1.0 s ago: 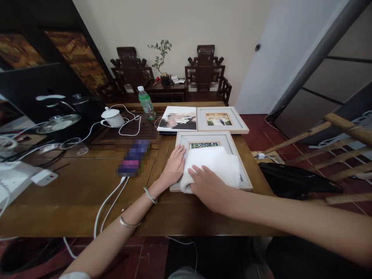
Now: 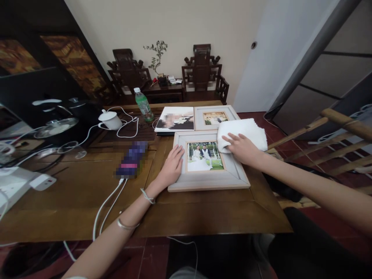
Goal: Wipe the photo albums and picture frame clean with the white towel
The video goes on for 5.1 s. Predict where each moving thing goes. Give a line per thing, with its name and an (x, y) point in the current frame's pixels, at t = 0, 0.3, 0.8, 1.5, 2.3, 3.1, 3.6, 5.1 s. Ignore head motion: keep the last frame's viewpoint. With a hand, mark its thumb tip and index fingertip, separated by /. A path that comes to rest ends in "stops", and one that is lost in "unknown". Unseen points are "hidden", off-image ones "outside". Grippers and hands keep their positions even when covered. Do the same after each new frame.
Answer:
folded white towel: (242, 136) (250, 153) (221, 160) (215, 129) (232, 168) (227, 167) (219, 148) (212, 150)
right hand: (234, 149)/(229, 150) (240, 169)/(232, 168) (213, 177)/(201, 171) (212, 139)/(204, 143) (247, 176)/(219, 176) (229, 183)/(209, 176) (224, 164)/(204, 157) (213, 167)/(195, 164)

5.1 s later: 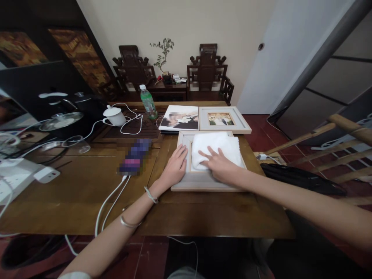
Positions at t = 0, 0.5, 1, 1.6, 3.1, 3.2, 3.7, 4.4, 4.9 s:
folded white towel: (216, 151) (205, 160) (202, 145) (232, 167) (232, 169) (217, 168) (247, 171) (233, 135) (210, 131)
left hand: (186, 159)/(190, 149) (186, 154)/(188, 144) (185, 154)/(182, 140) (186, 158)/(188, 148) stops
right hand: (217, 168)/(199, 164) (203, 181)/(192, 178) (192, 157)/(187, 153) (224, 194)/(213, 187) (212, 188)/(208, 185) (201, 188)/(198, 185) (228, 190)/(224, 188) (228, 145)/(216, 142) (206, 143)/(198, 142)

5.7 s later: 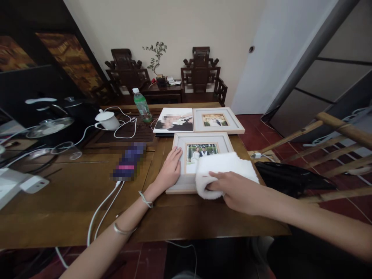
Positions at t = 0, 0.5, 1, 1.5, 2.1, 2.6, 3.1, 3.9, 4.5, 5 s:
folded white towel: (226, 174) (222, 116) (221, 160) (212, 150) (213, 165) (201, 155) (197, 141) (210, 154) (210, 131) (248, 154)
left hand: (180, 161)/(185, 150) (180, 161)/(185, 150) (180, 161)/(185, 151) (180, 161)/(185, 150) (180, 161)/(185, 150) (178, 154)/(180, 145) (179, 156)/(173, 142) (180, 161)/(185, 152) stops
right hand: (228, 191)/(207, 192) (225, 132)/(209, 131) (222, 180)/(205, 173) (217, 167)/(197, 160) (215, 185)/(194, 180) (195, 177)/(186, 172) (187, 156)/(182, 153) (205, 170)/(194, 166) (206, 143)/(201, 143) (240, 169)/(230, 167)

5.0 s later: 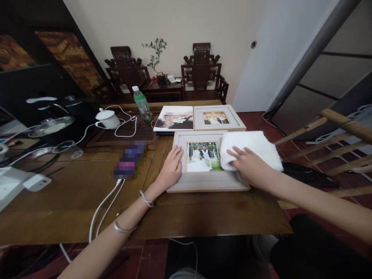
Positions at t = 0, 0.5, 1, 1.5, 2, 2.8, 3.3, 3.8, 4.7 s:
folded white towel: (249, 152) (241, 142) (254, 158) (228, 169) (230, 166) (215, 133) (225, 174) (217, 134) (213, 152)
right hand: (241, 168)/(231, 166) (237, 154)/(225, 154) (245, 175)/(235, 175) (216, 193)/(206, 185) (224, 188)/(214, 187) (220, 144)/(205, 143) (234, 188)/(212, 190) (224, 148)/(204, 146) (217, 168)/(196, 162)

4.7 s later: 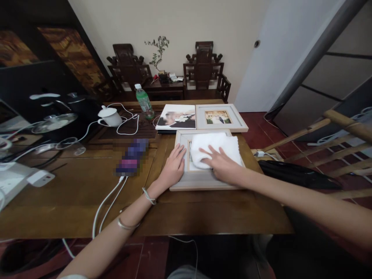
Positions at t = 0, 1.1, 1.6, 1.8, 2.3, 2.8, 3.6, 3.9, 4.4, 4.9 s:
folded white towel: (216, 151) (204, 151) (202, 145) (206, 163) (202, 162) (195, 127) (249, 140) (267, 169) (202, 168) (219, 129)
left hand: (184, 159)/(189, 149) (184, 154)/(184, 142) (183, 154)/(182, 141) (182, 153)/(183, 142) (180, 152)/(183, 143) (185, 159)/(189, 150) (179, 162)/(189, 149) (179, 162)/(189, 149) (181, 154)/(186, 147) (184, 157)/(187, 147)
right hand: (220, 167)/(199, 161) (197, 169)/(191, 166) (190, 161)/(187, 160) (196, 187)/(190, 183) (187, 180)/(185, 176) (189, 139)/(184, 138) (244, 153)/(234, 154) (252, 188)/(242, 189) (194, 192)/(187, 187) (216, 142)/(208, 142)

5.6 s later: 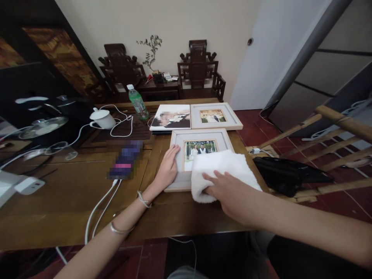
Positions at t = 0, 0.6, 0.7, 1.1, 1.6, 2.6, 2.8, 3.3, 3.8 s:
folded white towel: (224, 175) (219, 132) (218, 140) (221, 176) (211, 131) (196, 144) (195, 133) (234, 129) (251, 158)
right hand: (221, 198)/(203, 191) (219, 147)/(204, 144) (218, 155)/(204, 152) (223, 198)/(200, 193) (212, 145)/(197, 142) (189, 161)/(185, 159) (189, 147)/(184, 146) (231, 141)/(219, 144) (247, 174)/(233, 177)

